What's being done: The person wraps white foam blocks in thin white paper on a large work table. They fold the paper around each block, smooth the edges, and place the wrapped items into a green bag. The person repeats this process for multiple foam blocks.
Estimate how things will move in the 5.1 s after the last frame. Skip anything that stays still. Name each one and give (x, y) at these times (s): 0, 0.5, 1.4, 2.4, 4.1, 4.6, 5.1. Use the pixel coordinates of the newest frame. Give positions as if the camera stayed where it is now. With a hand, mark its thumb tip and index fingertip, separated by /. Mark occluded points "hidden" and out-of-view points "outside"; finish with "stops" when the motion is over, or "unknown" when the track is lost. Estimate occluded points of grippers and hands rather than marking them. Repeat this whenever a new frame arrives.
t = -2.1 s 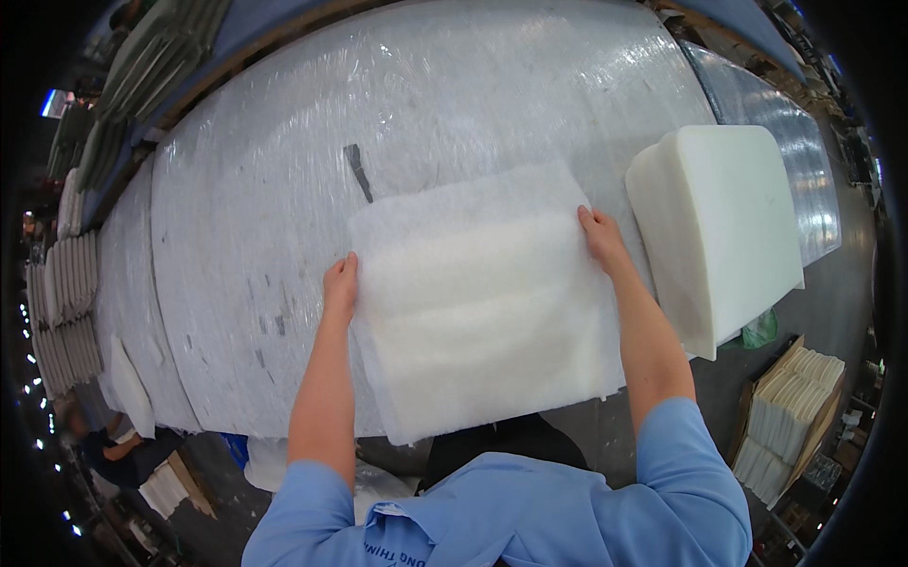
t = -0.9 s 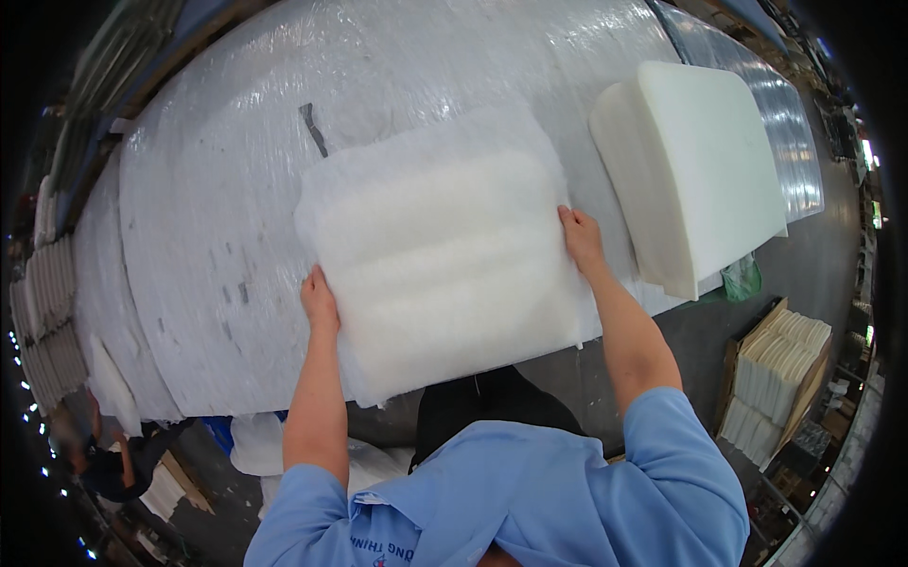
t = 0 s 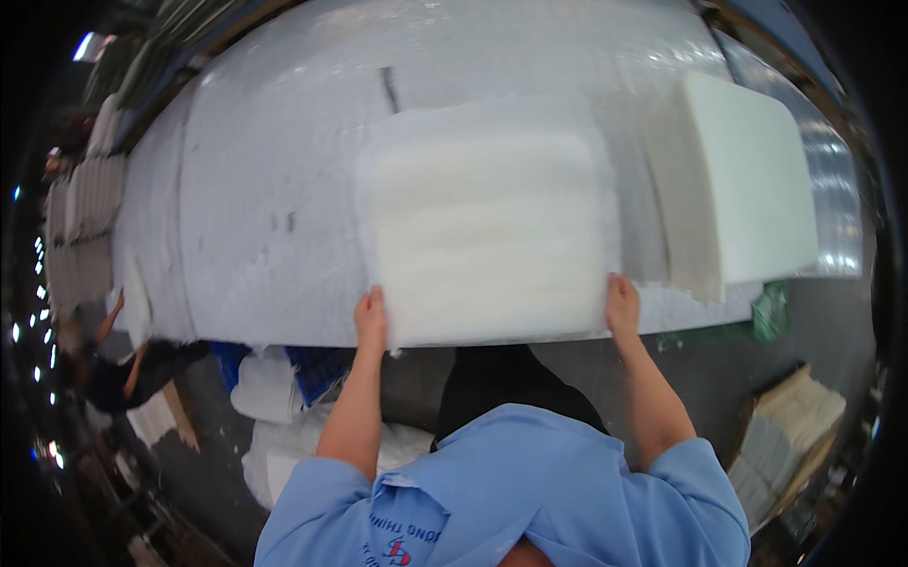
left hand: (371, 282)/(382, 294) (382, 282)/(385, 292) (382, 285)/(392, 293) (381, 291)/(389, 309) (377, 239)/(394, 247) (375, 241)/(388, 256) (360, 190)/(373, 198)
right hand: (611, 272)/(609, 284) (604, 269)/(605, 276) (602, 273)/(590, 290) (604, 279)/(597, 288) (610, 221)/(597, 238) (600, 241)/(588, 262) (610, 177)/(600, 185)

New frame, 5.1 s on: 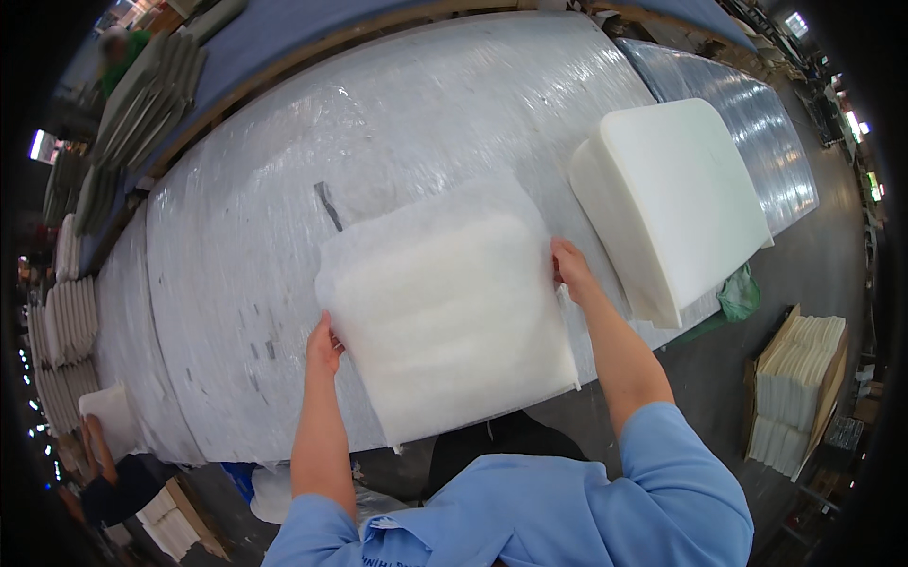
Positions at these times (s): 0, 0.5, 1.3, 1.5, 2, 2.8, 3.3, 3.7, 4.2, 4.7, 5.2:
foam block wrapped in thin white sheet: (447, 315) (450, 316) (450, 315) (445, 314) (446, 309) (444, 316) (440, 320) (452, 313) (454, 315) (455, 339) (434, 347)
left hand: (326, 307)/(339, 311) (336, 303)/(338, 305) (329, 315)/(350, 323) (323, 314)/(339, 317) (317, 289)/(338, 298) (347, 347)/(366, 343) (358, 397)/(374, 389) (384, 416)/(396, 414) (349, 291)/(351, 297) (325, 322)/(328, 322) (229, 408)/(235, 377)
right hand: (554, 238)/(546, 248) (542, 242)/(543, 251) (550, 240)/(551, 264) (561, 215)/(556, 227) (548, 203)/(549, 223) (571, 244)/(570, 257) (594, 281)/(583, 294) (586, 316)/(575, 334) (540, 220)/(534, 233) (562, 257)/(553, 255) (581, 356)/(577, 308)

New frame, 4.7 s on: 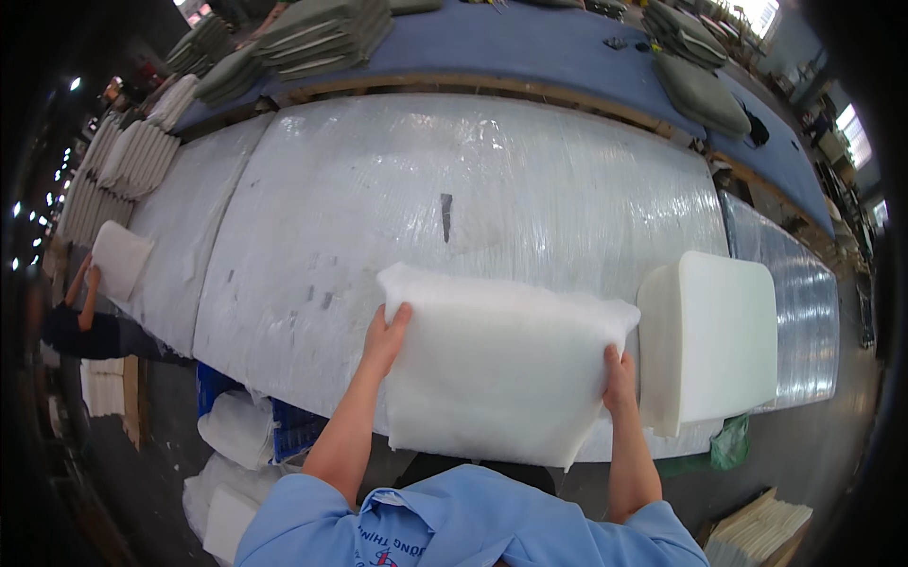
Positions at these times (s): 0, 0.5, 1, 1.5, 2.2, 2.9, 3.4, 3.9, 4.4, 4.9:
foam block wrapped in thin white sheet: (499, 369) (501, 356) (481, 365) (469, 381) (439, 388) (452, 393) (424, 430) (416, 420) (422, 416) (424, 436)
left hand: (406, 302)/(399, 304) (312, 314)/(320, 297) (332, 324)/(339, 315) (334, 323)/(340, 311) (305, 374)/(315, 371) (396, 419)/(402, 388) (482, 482)/(429, 455) (495, 475)/(459, 442) (488, 468)/(448, 435) (404, 417)/(368, 384)
right hand: (608, 342)/(599, 340) (600, 412)/(610, 378) (615, 496)/(679, 393) (487, 376)/(522, 367) (464, 367)/(468, 368) (463, 365)/(459, 378) (441, 405)/(428, 415) (431, 401)/(426, 408) (468, 427)/(476, 439) (405, 374)/(411, 394)

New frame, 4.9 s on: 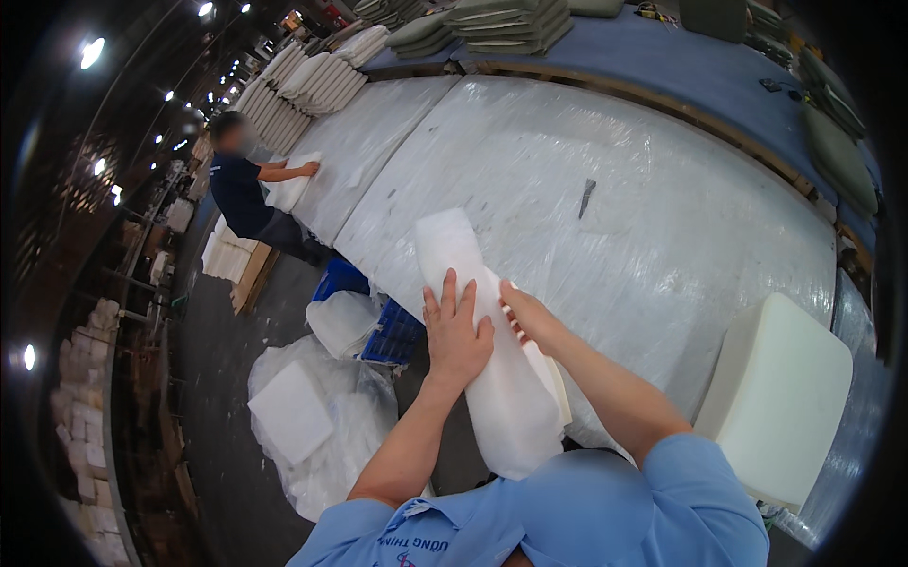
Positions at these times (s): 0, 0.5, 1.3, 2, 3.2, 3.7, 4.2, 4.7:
left hand: (485, 321)/(470, 282) (506, 380)/(500, 339) (519, 410)/(495, 362) (503, 416)/(483, 370) (499, 411)/(485, 370) (496, 411)/(482, 370) (472, 383)/(455, 348) (486, 350)/(467, 309)
right hand: (502, 290)/(501, 314) (485, 285)/(491, 295) (515, 379)/(524, 393) (500, 378)/(512, 381) (525, 394)/(534, 398) (524, 382)/(530, 383) (483, 337)/(494, 358) (540, 348)/(544, 356)

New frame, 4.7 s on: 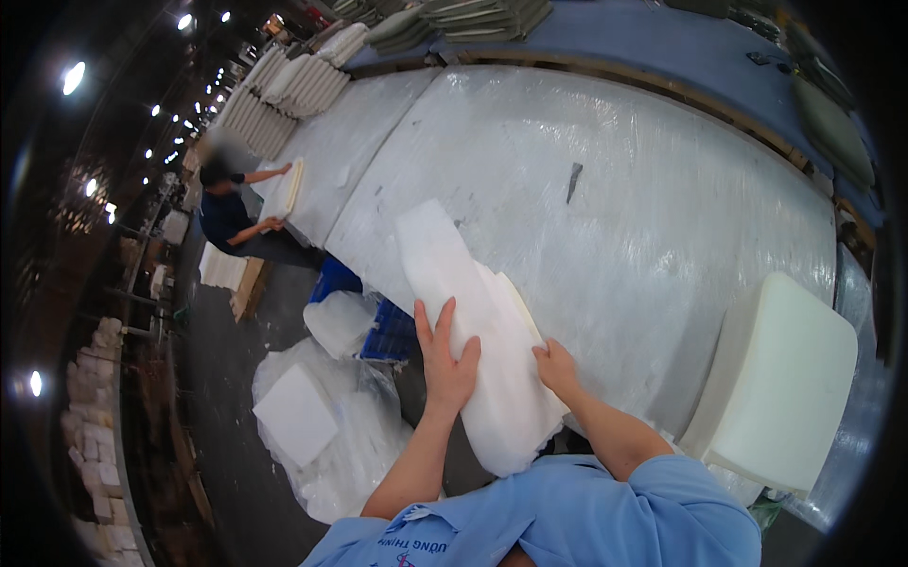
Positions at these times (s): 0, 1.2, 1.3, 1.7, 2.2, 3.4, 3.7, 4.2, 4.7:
left hand: (476, 340)/(454, 299) (445, 292)/(430, 260) (444, 292)/(430, 260) (441, 297)/(428, 264) (441, 299)/(427, 264) (426, 248)/(425, 235) (421, 249)/(423, 236) (417, 237)/(420, 225) (418, 233)/(420, 220)
right hand: (536, 335)/(540, 343) (463, 289)/(472, 307) (472, 294)/(482, 306) (476, 267)/(478, 277) (461, 275)/(469, 289) (463, 257)/(471, 265) (432, 239)/(439, 243) (473, 283)/(479, 291) (463, 261)/(471, 264)

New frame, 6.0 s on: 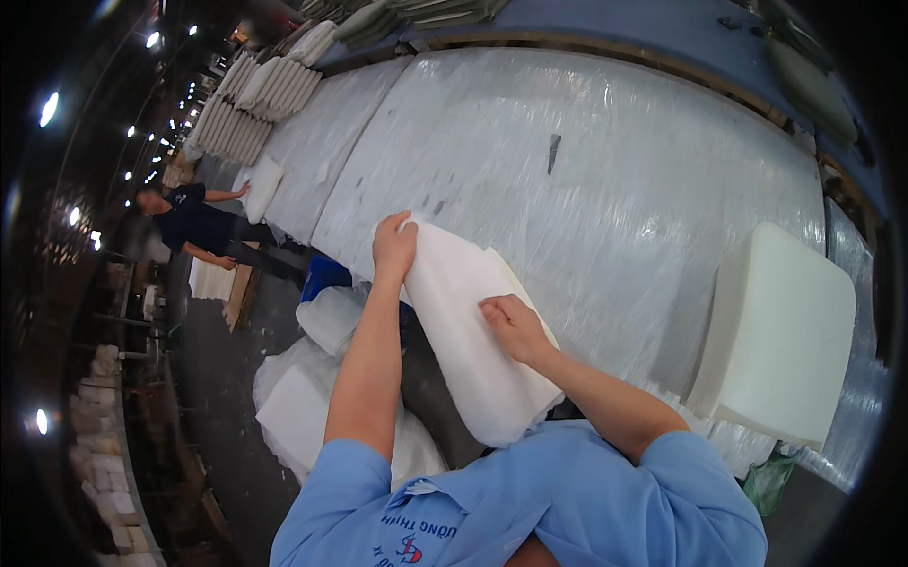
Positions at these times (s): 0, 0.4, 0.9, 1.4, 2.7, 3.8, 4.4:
foam block wrapped in thin white sheet: (475, 333) (477, 332) (475, 330) (459, 314) (501, 343) (499, 309) (502, 308)
left hand: (409, 224)/(404, 212) (412, 216)/(408, 206) (411, 214)/(406, 203) (410, 204)/(406, 195) (472, 292)/(429, 266) (481, 260)/(450, 231) (427, 362)/(435, 348)
right hand: (491, 307)/(491, 305) (486, 309)/(492, 310) (521, 329)/(524, 326) (512, 353)/(516, 348) (768, 468)/(764, 470) (528, 273)/(552, 210) (475, 240)/(478, 170)

